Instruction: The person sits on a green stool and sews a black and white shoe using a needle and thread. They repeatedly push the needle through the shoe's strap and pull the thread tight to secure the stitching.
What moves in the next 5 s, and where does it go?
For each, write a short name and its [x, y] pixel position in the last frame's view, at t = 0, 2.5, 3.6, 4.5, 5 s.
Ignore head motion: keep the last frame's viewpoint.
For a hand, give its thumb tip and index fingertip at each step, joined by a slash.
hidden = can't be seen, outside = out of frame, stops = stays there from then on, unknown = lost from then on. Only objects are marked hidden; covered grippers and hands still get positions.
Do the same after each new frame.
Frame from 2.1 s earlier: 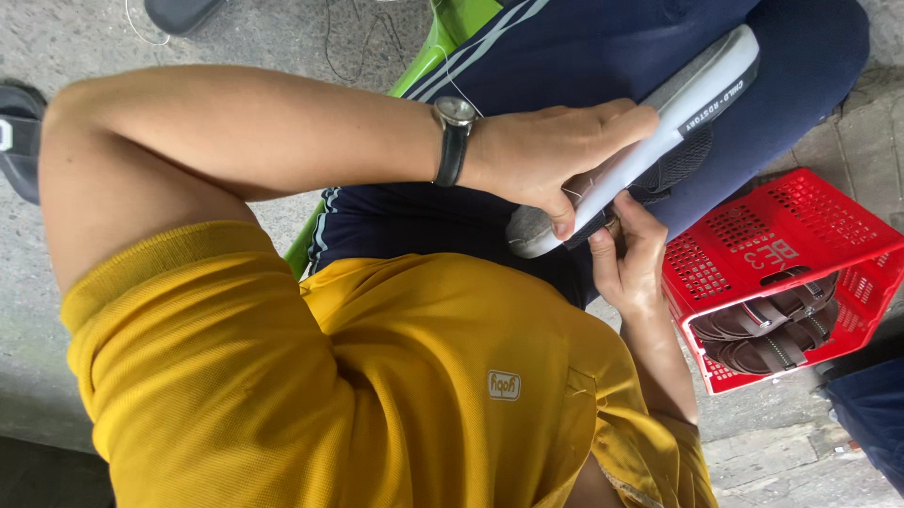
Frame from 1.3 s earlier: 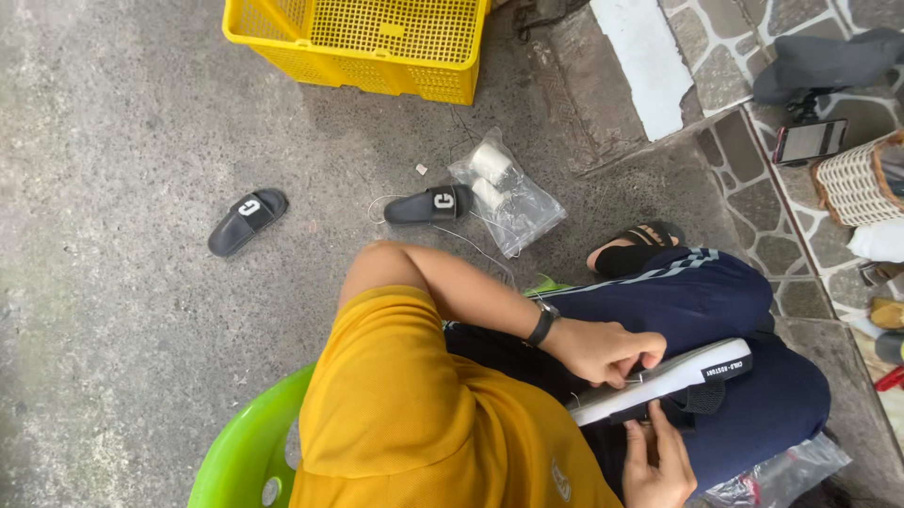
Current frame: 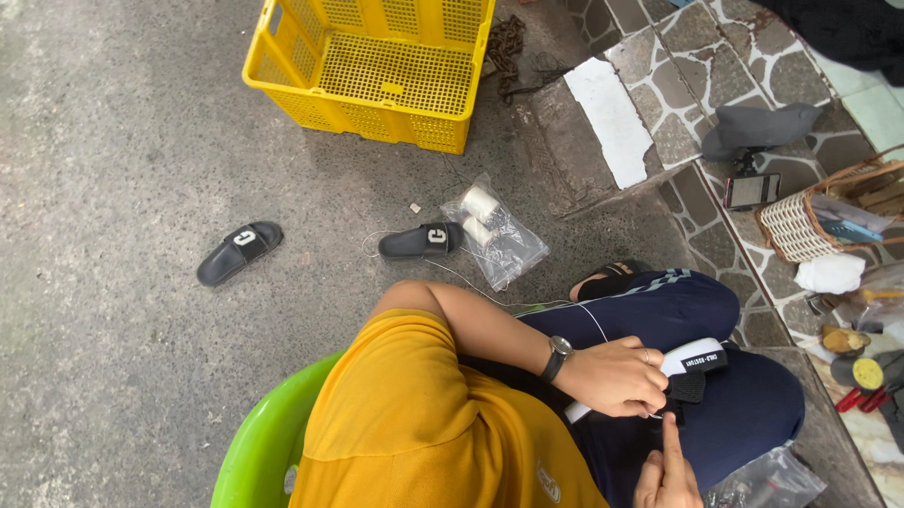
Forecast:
black sandal with white sole: [664, 381] [662, 376] [651, 379] [645, 382] [645, 383]
white sewing thread: [599, 327] [607, 310] [636, 394] [632, 366] [622, 354]
left hand: [649, 414]/[638, 410] [643, 399]/[658, 398] [634, 394]/[606, 359] [632, 363]/[612, 362] [617, 380]/[600, 345]

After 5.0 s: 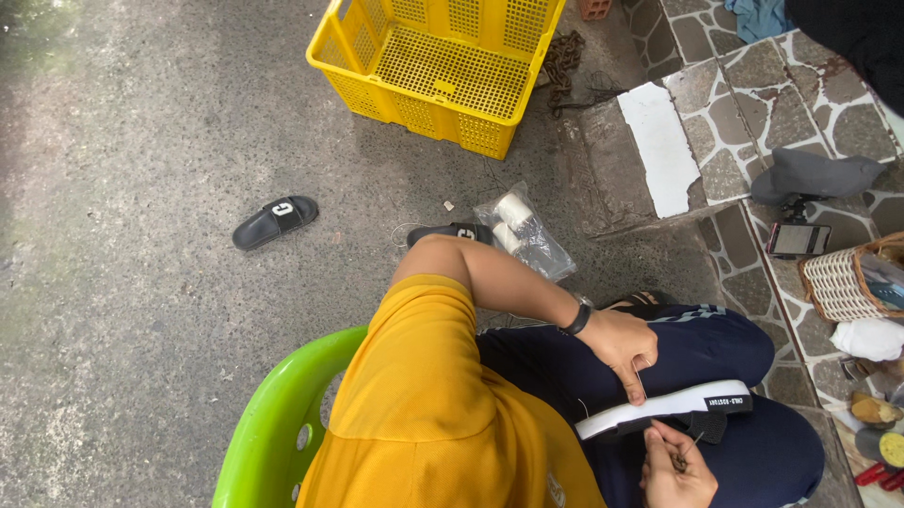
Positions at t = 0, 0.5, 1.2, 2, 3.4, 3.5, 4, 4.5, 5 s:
black sandal with white sole: [667, 412] [667, 404] [667, 404] [667, 404] [687, 396] [688, 396] [695, 396] [694, 398] [697, 409]
sewing awl with wooden handle: [682, 457] outside [688, 452] [682, 447] hidden hidden [671, 407] [671, 395] [676, 440]
white sewing thread: [638, 384] [477, 280] stops
left hand: [638, 405]/[624, 366] [658, 350]/[677, 326] [677, 377]/[704, 372] [674, 372]/[701, 367] [664, 409]/[706, 385] [650, 427]/[703, 379] [643, 413]/[700, 366] [644, 412]/[703, 367] [642, 423]/[709, 376]
right hand: [651, 430]/[654, 423] [724, 485]/[780, 480] [666, 442]/[696, 428] [662, 437]/[691, 422] outside outside/[776, 507] [680, 433]/[677, 407] [683, 429]/[676, 393] [677, 456]/[688, 429]

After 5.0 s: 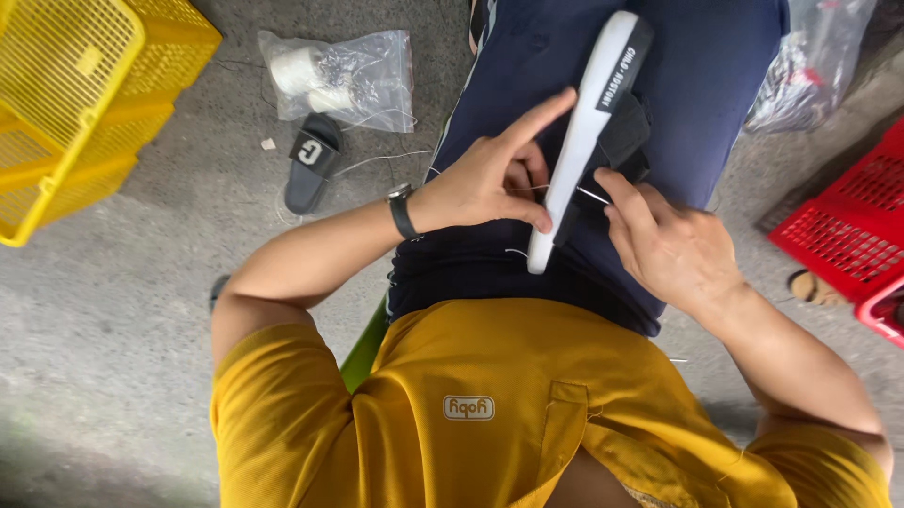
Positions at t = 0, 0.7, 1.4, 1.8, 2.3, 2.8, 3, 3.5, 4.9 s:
black sandal with white sole: [590, 138] [603, 152] [606, 146] [586, 134] [579, 125] [588, 130] [585, 124] [610, 126] [562, 122]
sewing awl with wooden handle: [599, 199] [621, 212] [602, 196] [589, 185] [584, 175] [592, 204] [590, 190] [614, 200] [586, 203]
white sewing thread: [388, 157] [388, 157] [566, 204] [435, 127] [448, 103] [454, 100] [454, 106] [461, 98] [442, 127]
left hand: [553, 232]/[564, 96] [587, 261]/[592, 112] [556, 202]/[562, 158] [593, 213]/[608, 169] [586, 177]/[583, 168] [592, 168]/[580, 167] [581, 185]/[570, 178] [592, 210]/[577, 204] unknown
right hand: [613, 210]/[598, 176] [613, 220]/[627, 190] [594, 219]/[597, 188] [632, 222]/[609, 178] [599, 209]/[601, 164] [590, 221]/[602, 179] [585, 217]/[591, 187] [597, 205]/[599, 186] [581, 215]/[575, 176]

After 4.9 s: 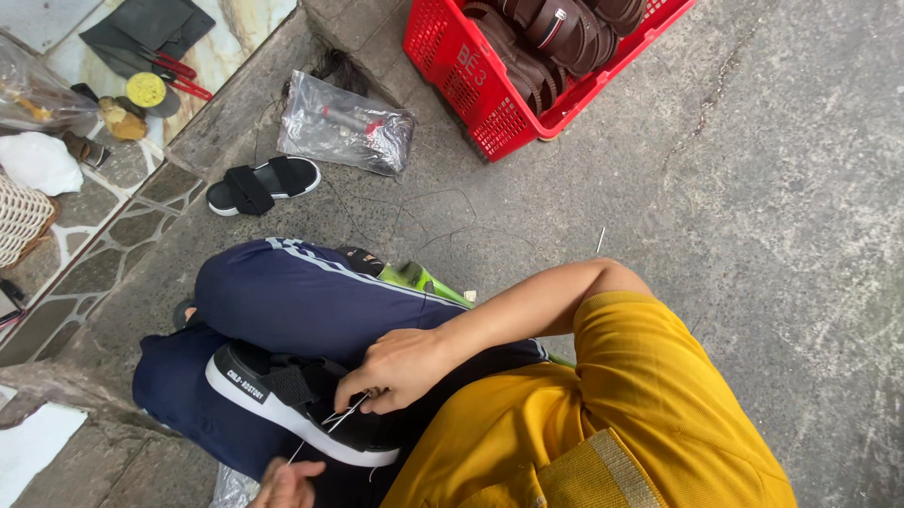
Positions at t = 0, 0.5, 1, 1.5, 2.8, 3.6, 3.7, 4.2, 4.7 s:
black sandal with white sole: [294, 404] [293, 406] outside [290, 392] [268, 380] [268, 381] [269, 381] stops
sewing awl with wooden handle: [362, 401] [350, 405] outside [335, 397] [323, 345] [303, 399] stops
white sewing thread: [304, 443] [303, 451] outside hidden outside stops
right hand: [368, 410]/[336, 406] [358, 407]/[342, 425] outside [339, 406]/[321, 406] [352, 346]/[309, 339] [329, 382]/[299, 389] [326, 391]/[298, 400] stops

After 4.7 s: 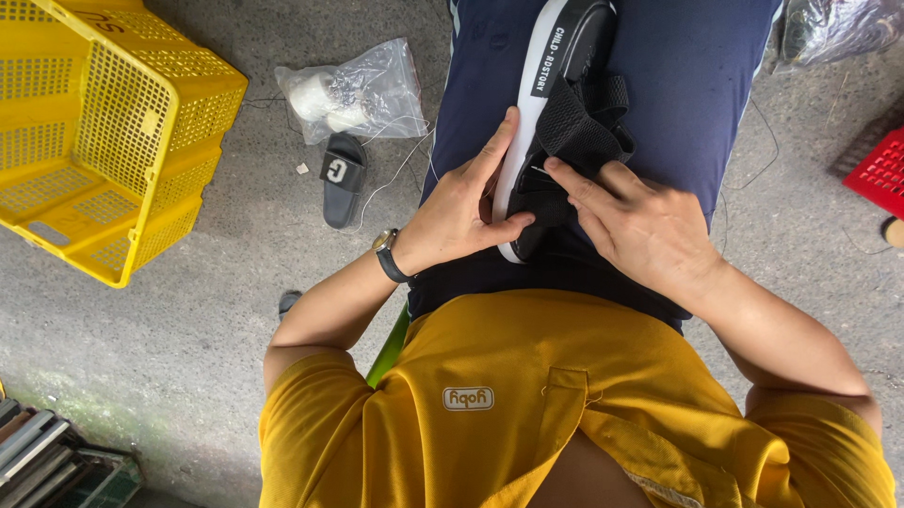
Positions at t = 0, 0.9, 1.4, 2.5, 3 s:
sewing awl with wooden handle: [542, 171] [595, 182] [594, 178] [617, 182] [615, 174]
white sewing thread: [398, 169] [517, 173] [527, 171] [533, 188] [526, 184]
left hand: [535, 220]/[515, 103] [541, 209]/[539, 104] [567, 225]/[546, 46] [567, 219]/[562, 86] [571, 226]/[559, 94]
right hand: [579, 194]/[546, 163] [604, 201]/[592, 159] [595, 190]/[593, 153] [627, 198]/[613, 157] [616, 191]/[621, 153]

